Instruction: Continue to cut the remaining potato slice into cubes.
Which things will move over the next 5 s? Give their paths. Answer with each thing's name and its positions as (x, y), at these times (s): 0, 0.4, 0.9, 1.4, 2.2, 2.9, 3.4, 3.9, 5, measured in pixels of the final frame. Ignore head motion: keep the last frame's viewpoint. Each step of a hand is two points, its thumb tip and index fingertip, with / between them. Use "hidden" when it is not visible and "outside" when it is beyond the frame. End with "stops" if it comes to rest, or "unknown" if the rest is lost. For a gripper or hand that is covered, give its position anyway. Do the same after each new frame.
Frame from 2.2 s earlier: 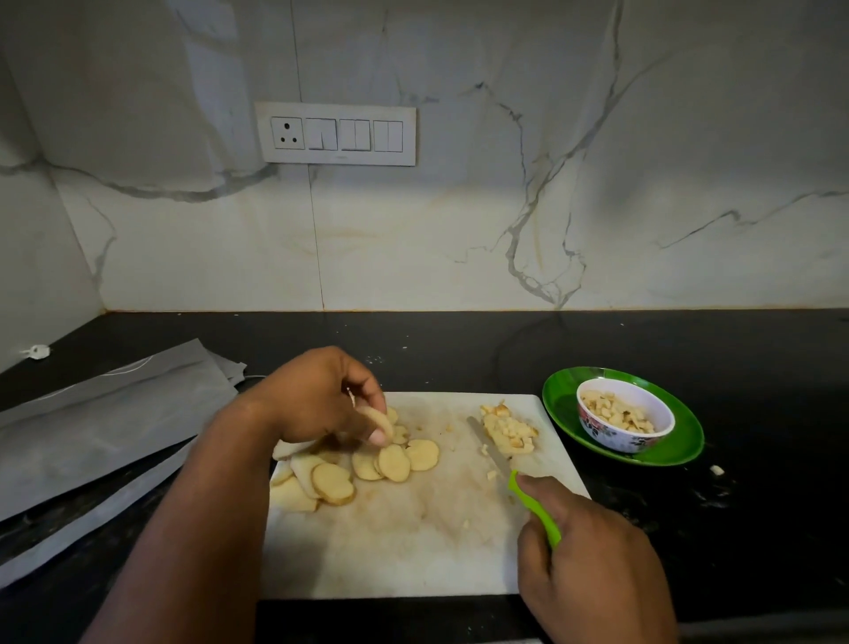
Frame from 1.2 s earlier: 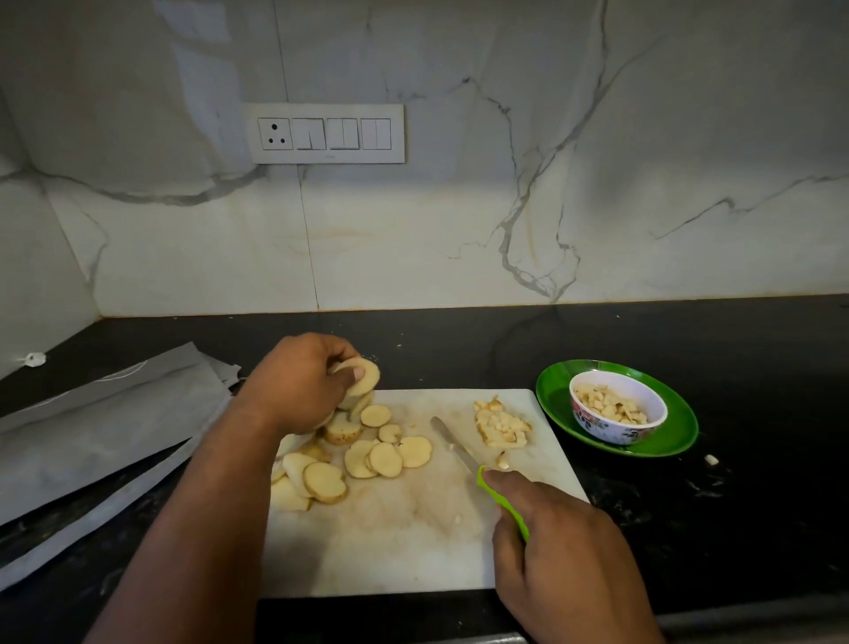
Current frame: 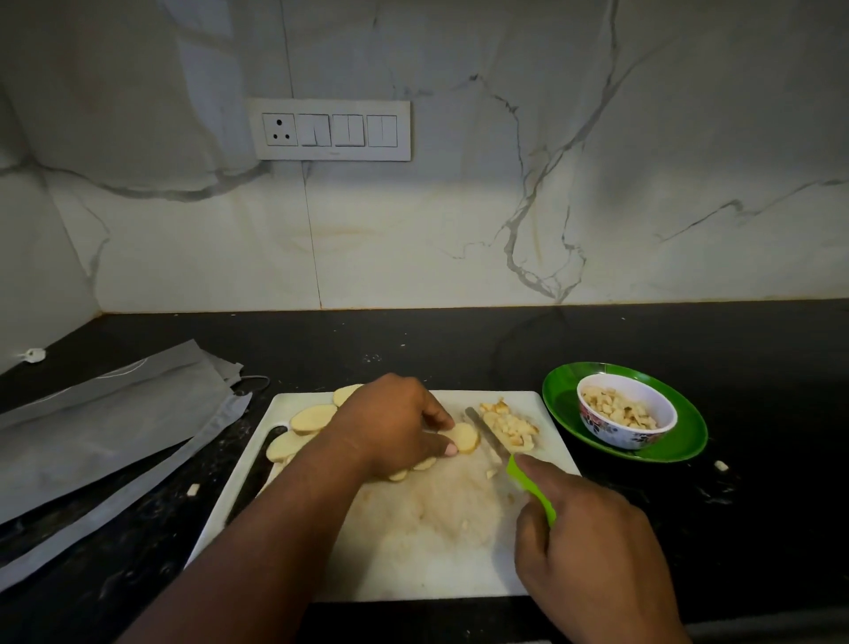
green-handled knife: (512, 465) (499, 455) (507, 455) (520, 489) (479, 456) (481, 479) (470, 467) (492, 485) (541, 464)
left hand: (458, 440)/(454, 414) (470, 436)/(462, 422) (468, 436)/(458, 429) (458, 438)/(457, 427) (448, 436)/(452, 435) (449, 433)/(447, 430) (441, 430)/(443, 428) (440, 432)/(435, 428) (477, 440)/(483, 427)
right hand: (511, 498)/(496, 439) (500, 477)/(486, 424) (512, 482)/(490, 430) (519, 581)/(510, 516) (478, 483)/(470, 435) (491, 533)/(480, 490) (475, 512)/(467, 472) (505, 548)/(496, 501) (552, 511)/(544, 466)

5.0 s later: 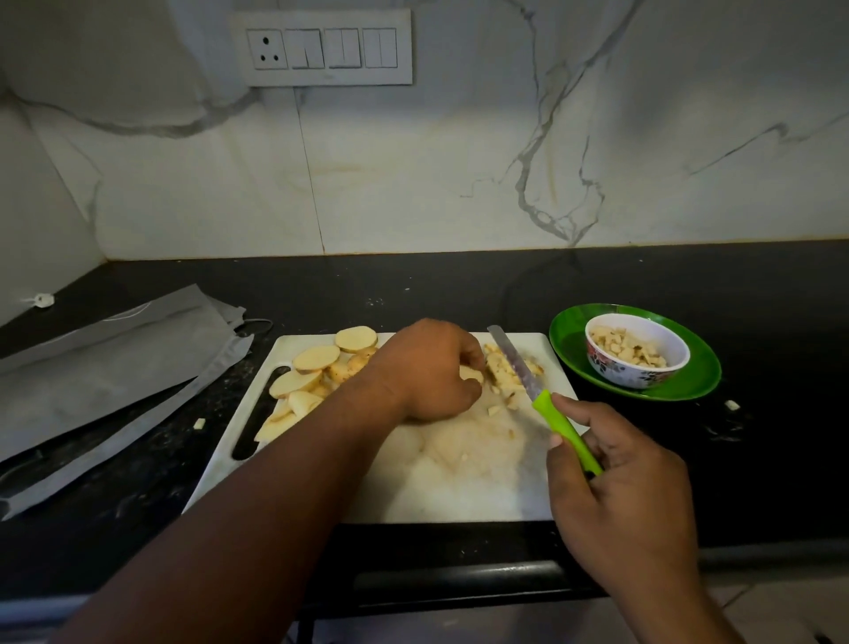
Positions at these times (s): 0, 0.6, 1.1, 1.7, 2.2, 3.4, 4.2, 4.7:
green-handled knife: (543, 400) (538, 403) (516, 417) (505, 409) (510, 443) (489, 412) (477, 418) (503, 439)
round potato slice: (471, 377) (462, 380) (455, 384) (458, 385) stops
left hand: (480, 379)/(486, 367) (490, 389)/(473, 354) (464, 395)/(435, 358) (478, 397)/(462, 357) (472, 391)/(458, 367) (461, 387)/(458, 387) (452, 384)/(457, 377) (454, 385)/(448, 377)
right hand: (551, 444)/(545, 401) (543, 448)/(535, 402) (520, 465)/(507, 418) (512, 476)/(501, 425) (507, 531)/(492, 472) (493, 477)/(485, 433) (476, 442)/(468, 387) (496, 517)/(484, 462)

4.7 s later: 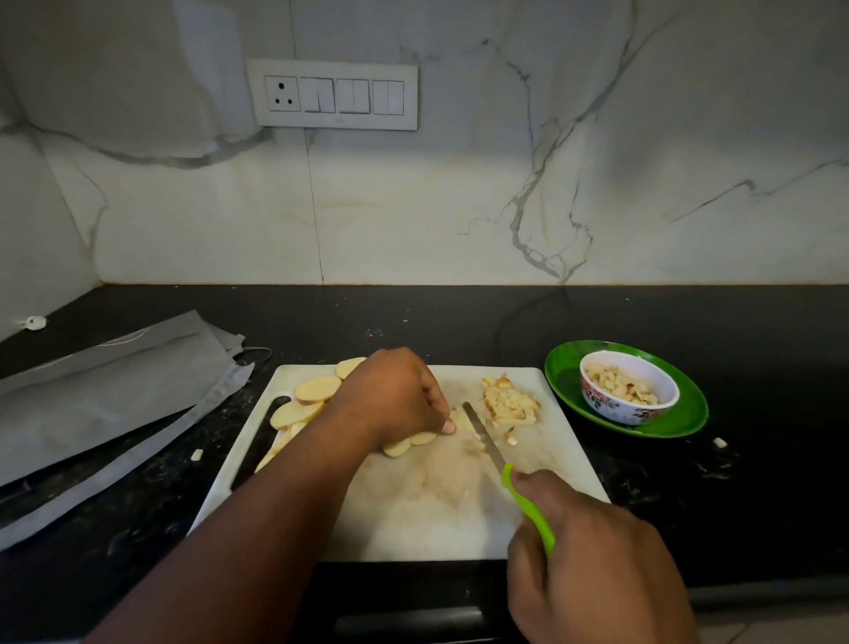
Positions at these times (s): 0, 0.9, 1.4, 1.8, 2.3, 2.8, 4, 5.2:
green-handled knife: (507, 474) (509, 471) (503, 448) (500, 453) (510, 440) (487, 463) (510, 450) (484, 436)
small potato slice: (423, 437) (423, 437) (423, 437) (423, 437) (423, 437) (423, 437) (426, 420) (451, 415)
left hand: (455, 419)/(449, 411) (438, 395)/(445, 399) (437, 385)/(443, 351) (446, 400)/(454, 389) (468, 410)/(472, 412) (438, 381)/(449, 374) (436, 428)/(431, 402) (450, 414)/(450, 397)
right hand: (502, 555)/(488, 497) (503, 512)/(493, 443) (508, 511)/(495, 463) (507, 516)/(493, 464) (517, 483)/(503, 454) (491, 535)/(474, 481) (514, 505)/(501, 462) (479, 460)/(468, 406)

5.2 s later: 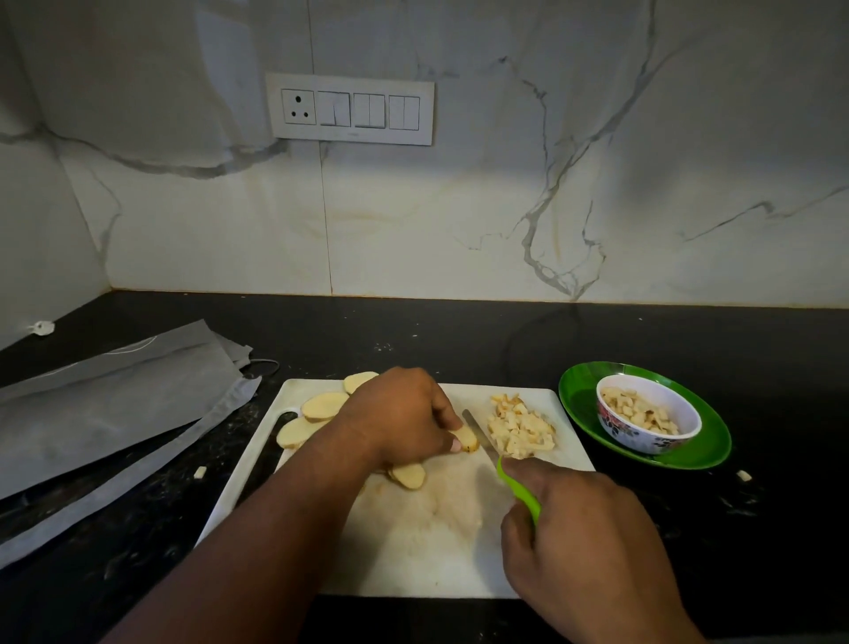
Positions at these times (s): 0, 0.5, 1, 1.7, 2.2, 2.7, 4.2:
green-handled knife: (500, 465) (519, 490) (515, 523) (496, 470) (506, 521) (477, 476) (529, 477)
left hand: (462, 437)/(462, 419) (461, 438)/(456, 430) (462, 436)/(454, 431) (446, 434)/(452, 427) (445, 434)/(451, 426) (450, 439)/(442, 391) (467, 450)/(471, 419)
right hand: (495, 491)/(483, 432) (500, 510)/(495, 434) (487, 518)/(481, 449) (484, 504)/(482, 427) (489, 513)/(485, 442) (468, 505)/(466, 441) (525, 549)/(513, 488)

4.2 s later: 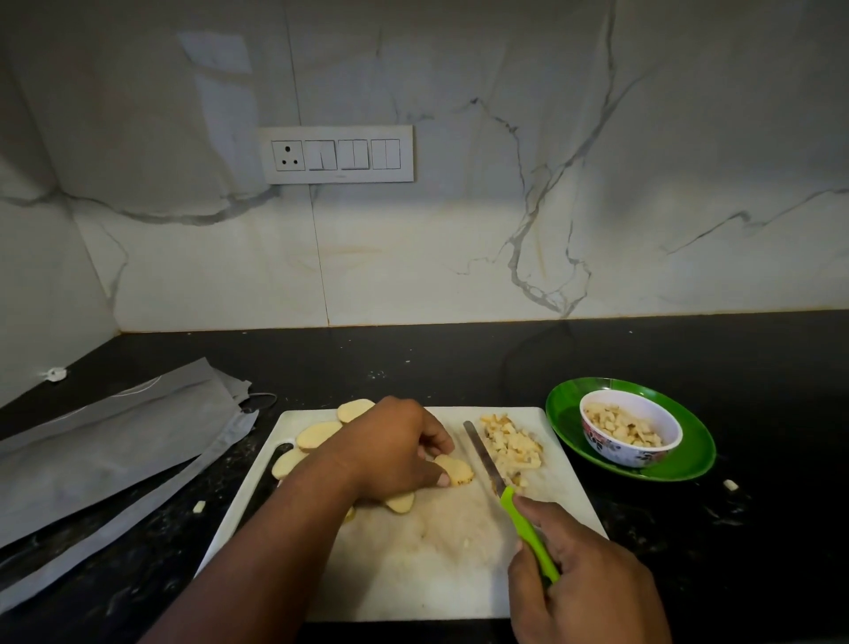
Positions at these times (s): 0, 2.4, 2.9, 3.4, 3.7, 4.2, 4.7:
green-handled knife: (507, 495) hidden (464, 512) (483, 549) (459, 522) (483, 554) (486, 521)
left hand: (453, 472)/(458, 441) (454, 479)/(446, 431) (446, 478)/(457, 410) (446, 476)/(454, 420) (443, 478)/(453, 413) (442, 458)/(456, 408) (421, 395)/(412, 378)

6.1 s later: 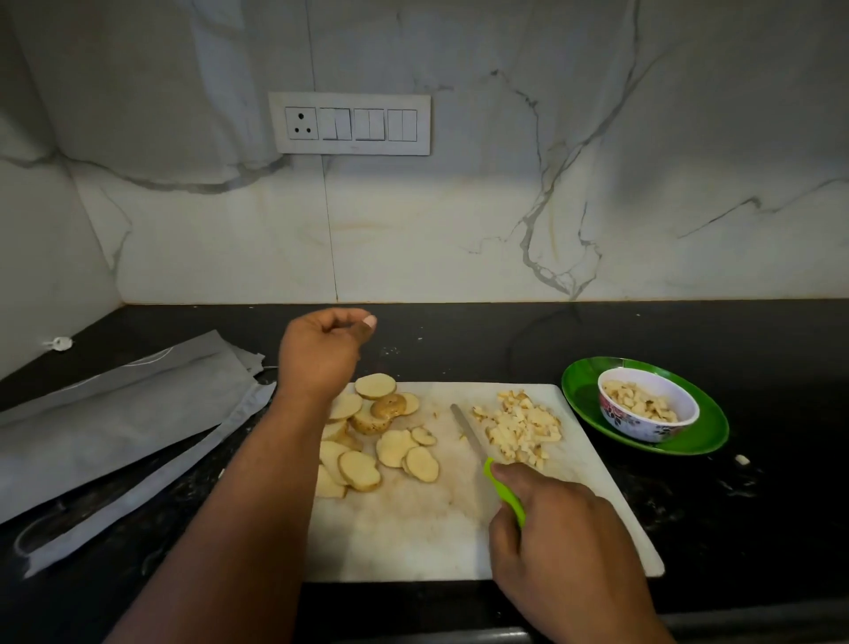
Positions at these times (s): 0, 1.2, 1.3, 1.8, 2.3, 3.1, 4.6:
green-handled knife: (488, 465) (477, 469) (478, 467) (518, 460) (518, 461) (513, 446) (538, 501)
thick potato slice: (344, 404) (350, 397) (358, 386) (471, 398) (459, 446) (472, 438) (475, 438)
left hand: (369, 316)/(371, 318) (358, 394)/(355, 358) (370, 380)/(369, 343) (474, 412)/(489, 388) (459, 470)/(467, 406) (479, 438)/(472, 411) (476, 442)/(466, 425)
right hand: (490, 493)/(479, 435) (491, 517)/(471, 475) (492, 516)/(473, 475) (516, 529)/(500, 486) (507, 495)/(513, 430) (514, 462)/(506, 403) (530, 519)/(520, 430)

